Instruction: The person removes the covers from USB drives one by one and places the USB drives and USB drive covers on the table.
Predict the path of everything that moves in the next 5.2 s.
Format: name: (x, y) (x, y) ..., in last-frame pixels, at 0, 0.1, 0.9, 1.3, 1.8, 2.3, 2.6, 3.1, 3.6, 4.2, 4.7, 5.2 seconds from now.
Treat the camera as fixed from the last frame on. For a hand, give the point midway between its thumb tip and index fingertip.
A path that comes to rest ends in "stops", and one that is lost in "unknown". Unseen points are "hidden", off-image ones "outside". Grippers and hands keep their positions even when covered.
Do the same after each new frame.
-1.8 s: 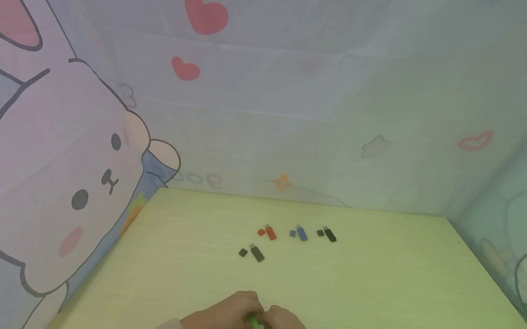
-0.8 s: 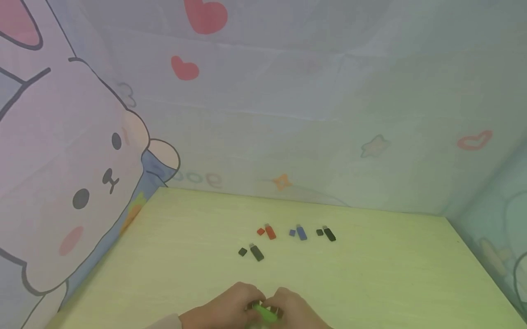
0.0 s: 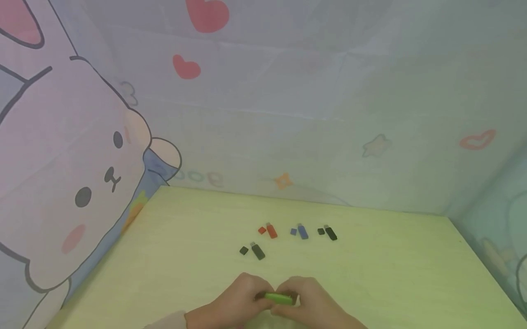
green USB drive: (282, 299) (283, 299) (288, 307) (288, 308) (289, 306) (297, 290) (301, 275) (303, 243) (301, 229) (299, 225) (297, 229) (294, 234)
green USB cap: (269, 296) (271, 297) (280, 306) (280, 307) (279, 304) (272, 285) (271, 269) (274, 240) (276, 226) (278, 225) (281, 228) hidden
left hand: (274, 295) (275, 295) (286, 305) (286, 306) (285, 306) (278, 286) (276, 271) (278, 242) (278, 225) (278, 224) (281, 227) (281, 234)
right hand: (268, 295) (270, 296) (278, 303) (281, 303) (280, 302) (288, 285) (293, 271) (297, 241) (297, 226) (295, 222) (293, 226) (291, 232)

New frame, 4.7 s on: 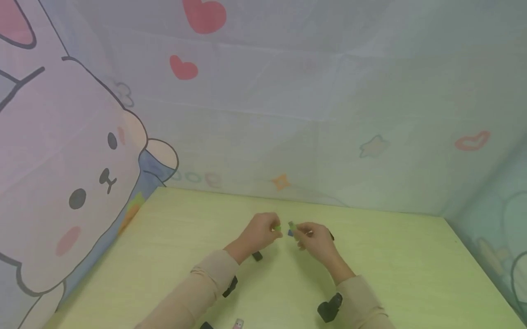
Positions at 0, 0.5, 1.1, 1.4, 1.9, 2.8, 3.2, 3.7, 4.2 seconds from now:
green USB drive: (294, 229) (291, 235) (288, 243) (288, 247) (286, 248) (286, 250) stops
green USB cap: (278, 228) hidden hidden hidden hidden hidden hidden (277, 250) (277, 250)
left hand: (278, 228) (279, 235) (278, 242) (276, 245) (274, 246) (277, 247) (273, 241) (268, 228) (261, 235)
right hand: (291, 227) (288, 233) (285, 241) (285, 244) (285, 246) (286, 248) (289, 235) (287, 223) (268, 236)

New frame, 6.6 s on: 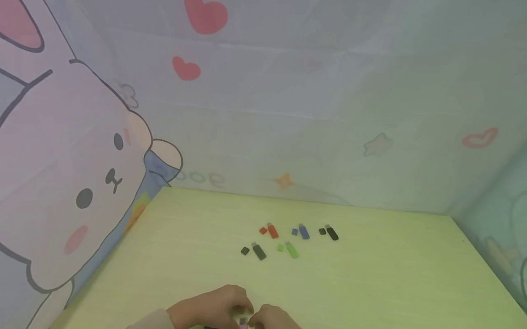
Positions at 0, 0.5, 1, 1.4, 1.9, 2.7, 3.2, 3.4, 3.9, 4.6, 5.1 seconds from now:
pink USB drive: (244, 326) (246, 326) (246, 326) (248, 327) (258, 324) (276, 310) (282, 313) (283, 317) (284, 321) (284, 323) (292, 308)
clear USB cap: (243, 321) (243, 319) (242, 320) (245, 320) (248, 321) (262, 306) (272, 312) (273, 316) (275, 320) (275, 322) (276, 306)
left hand: (246, 311) (250, 312) (247, 316) (247, 318) (252, 313) (267, 303) (274, 308) (277, 310) (279, 313) (278, 312) (278, 300)

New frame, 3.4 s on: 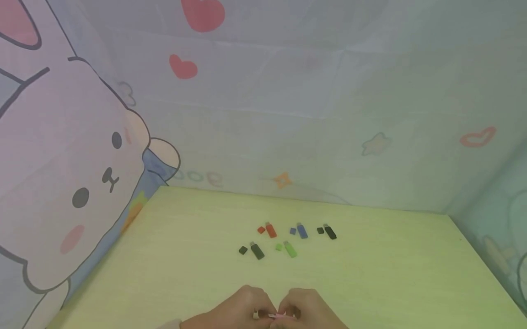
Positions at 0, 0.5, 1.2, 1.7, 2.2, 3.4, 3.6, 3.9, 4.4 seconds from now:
pink USB drive: (281, 316) (282, 320) (283, 322) (291, 306) (307, 276) (327, 225) stops
clear USB cap: (271, 315) (273, 319) (274, 321) (274, 304) (278, 276) hidden hidden hidden hidden
left hand: (275, 309) (277, 312) (276, 311) (276, 299) (279, 273) (304, 217) (306, 215) stops
right hand: (273, 309) (273, 312) (273, 313) (283, 300) (299, 272) (320, 223) (321, 218) stops

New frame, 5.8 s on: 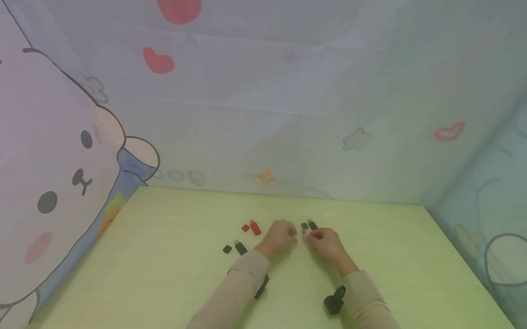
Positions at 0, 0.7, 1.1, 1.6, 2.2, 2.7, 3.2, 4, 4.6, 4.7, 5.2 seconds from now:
left hand: (292, 233) (292, 235) (292, 236) (289, 238) (292, 225) (283, 215) (261, 223) (221, 255) (207, 287) (206, 291) (202, 308)
right hand: (304, 232) (301, 236) (300, 236) (302, 237) (304, 223) (296, 212) (271, 213) (220, 267) (209, 296) (208, 300) (208, 313)

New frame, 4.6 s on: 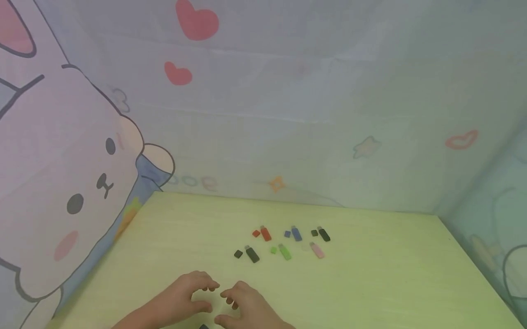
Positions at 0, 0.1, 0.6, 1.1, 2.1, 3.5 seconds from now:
dark gray capped USB drive: (204, 327) (204, 327) (204, 327) (204, 327) (211, 328) (264, 276)
left hand: (218, 290) (217, 293) (212, 311) (212, 316) (211, 321) (262, 274)
right hand: (220, 298) (219, 302) (219, 316) (216, 320) (217, 327) (267, 271)

